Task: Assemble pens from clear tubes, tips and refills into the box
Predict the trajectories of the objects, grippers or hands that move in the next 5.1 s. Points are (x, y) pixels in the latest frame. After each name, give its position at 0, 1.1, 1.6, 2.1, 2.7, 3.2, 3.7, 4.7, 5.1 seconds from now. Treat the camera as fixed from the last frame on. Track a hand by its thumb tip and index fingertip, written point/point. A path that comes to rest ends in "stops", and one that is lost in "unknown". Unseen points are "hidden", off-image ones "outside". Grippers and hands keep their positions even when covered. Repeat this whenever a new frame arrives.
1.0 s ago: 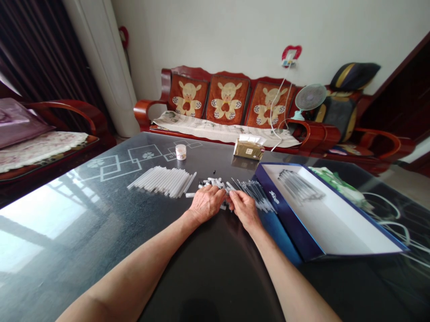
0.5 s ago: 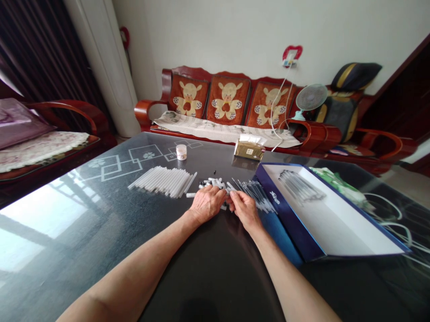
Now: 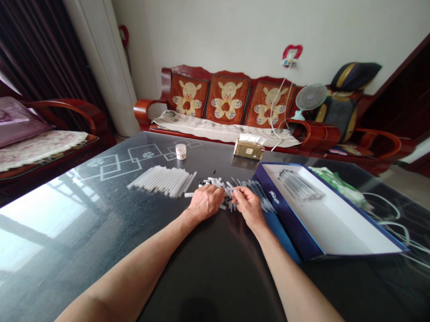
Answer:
translucent pen barrel: (191, 195) (193, 194) (190, 192) (201, 179) (227, 181) (229, 190) (228, 191) (220, 193) (219, 183)
thin pen refill: hidden hidden (231, 193) (247, 189) hidden hidden hidden hidden hidden
left hand: (225, 195)/(222, 193) (225, 196)/(227, 192) (224, 195)/(221, 195) (220, 192)/(228, 190) (215, 179)/(212, 178) (225, 194)/(227, 190) (229, 196)/(223, 197) (232, 192)/(230, 203) (220, 185)/(222, 194)
right hand: (239, 188)/(238, 188) (232, 195)/(231, 195) (236, 195)/(233, 187) (253, 192)/(248, 187) (251, 182)/(248, 183) (246, 182)/(248, 184) (236, 184)/(236, 186) (254, 183)/(254, 181) (242, 195)/(241, 195)

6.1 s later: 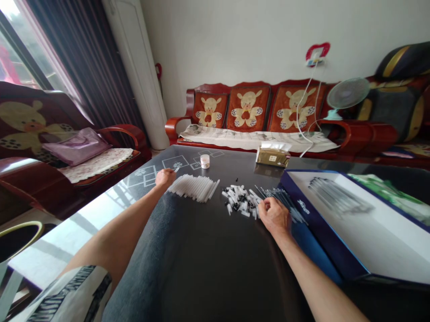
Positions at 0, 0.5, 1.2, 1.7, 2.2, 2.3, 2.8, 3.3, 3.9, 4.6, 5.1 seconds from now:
translucent pen barrel: (174, 171) (174, 181) stops
translucent pen barrel: hidden hidden hidden hidden (325, 193) (323, 192) (280, 181) (267, 191) (225, 200) stops
left hand: (175, 174)/(175, 174) (175, 177)/(174, 178) (209, 175)/(209, 176) (252, 199)/(251, 200) (252, 198)/(251, 201) (251, 198)/(251, 202) (266, 209)/(260, 188) (249, 197)/(253, 192) (257, 199)/(255, 198) stops
right hand: (263, 202)/(264, 205) (262, 203)/(264, 205) (267, 205)/(263, 202) (277, 192)/(270, 190) (319, 204)/(322, 205) (321, 210)/(323, 209) (276, 183)/(280, 179) (282, 188)/(279, 187) (260, 194)/(258, 197) stops

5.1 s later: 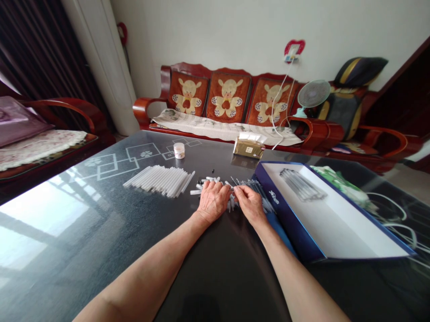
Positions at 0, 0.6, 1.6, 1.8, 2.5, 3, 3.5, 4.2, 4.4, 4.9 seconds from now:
translucent pen barrel: (198, 192) (198, 192) (198, 192) (198, 192) (197, 192) (196, 192) (195, 192) (213, 167) (210, 175) (232, 180)
thin pen refill: hidden hidden hidden hidden hidden hidden (229, 191) (252, 186) (252, 187) hidden
left hand: (231, 191)/(229, 190) (231, 191)/(229, 190) (231, 192)/(228, 190) (231, 192)/(229, 190) (228, 190)/(228, 186) (230, 191)/(230, 185) (229, 191)/(227, 191) (215, 165)/(217, 159) (201, 161)/(196, 159) (222, 177)/(221, 175)
right hand: (235, 187)/(233, 190) (234, 189)/(232, 189) (236, 187)/(233, 187) (237, 187)/(233, 191) (232, 193)/(230, 191) (246, 183)/(243, 187) (235, 193)/(228, 187) (257, 185)/(253, 182) (255, 187)/(252, 187) (249, 178)/(250, 182)

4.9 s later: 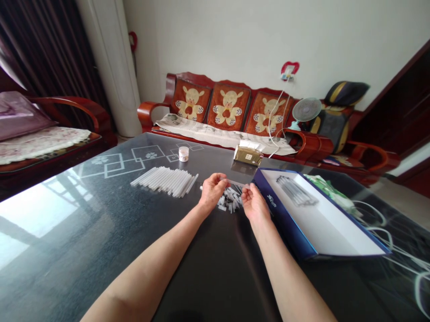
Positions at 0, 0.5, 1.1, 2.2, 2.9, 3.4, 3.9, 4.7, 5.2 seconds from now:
translucent pen barrel: (235, 183) (235, 188) (233, 191) (222, 182) (214, 168) (177, 170) (143, 173) (148, 171) (145, 173)
left hand: (226, 180)/(226, 178) (233, 191)/(232, 197) (236, 194)/(234, 198) (227, 180)/(225, 187) (214, 167)/(215, 170) unknown
right hand: (250, 182)/(250, 186) (244, 183)/(243, 183) (243, 184)/(241, 188) (237, 192)/(236, 190) (239, 194)/(236, 191) (237, 194)/(234, 193) (237, 194)/(234, 192) (244, 191)/(239, 188) (242, 192)/(237, 188)

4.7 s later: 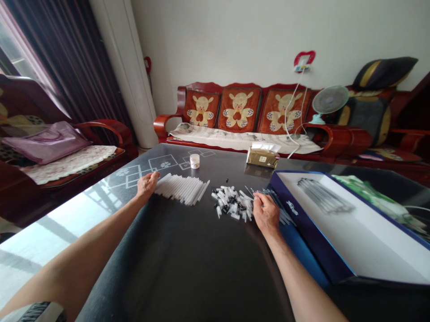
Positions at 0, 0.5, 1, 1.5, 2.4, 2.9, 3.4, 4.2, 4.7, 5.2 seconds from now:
translucent pen barrel: hidden hidden hidden hidden hidden (306, 191) (291, 174) (245, 201) (212, 197) (213, 193)
left hand: (156, 172)/(159, 176) (216, 184)/(218, 188) (229, 180)/(230, 184) (228, 175)/(228, 179) (222, 187)/(223, 190) (222, 187)/(223, 191) (228, 189)/(229, 187) (245, 197)/(244, 193) (243, 200)/(241, 199) (243, 199)/(241, 197)
right hand: (258, 198)/(253, 195) (256, 199)/(251, 195) (248, 202)/(241, 198) (250, 200)/(244, 195) (318, 197)/(320, 190) (312, 206)/(305, 207) (289, 179)/(294, 167) (256, 193)/(251, 194) (249, 195)/(247, 199) (248, 195)/(245, 200)

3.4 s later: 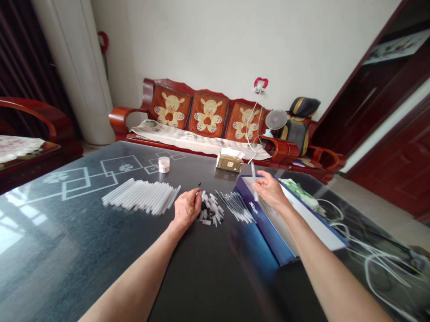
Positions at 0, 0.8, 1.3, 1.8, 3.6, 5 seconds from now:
translucent pen barrel: (254, 179) (217, 205) (184, 203) (185, 199) stops
left hand: (200, 194)/(201, 191) (217, 201)/(215, 197) (215, 204)/(212, 203) (215, 203)/(212, 201) stops
right hand: (252, 183)/(256, 172) (226, 197)/(222, 197) (220, 199)/(218, 203) (219, 199)/(216, 203) (221, 199)/(218, 205) (219, 202)/(217, 201)

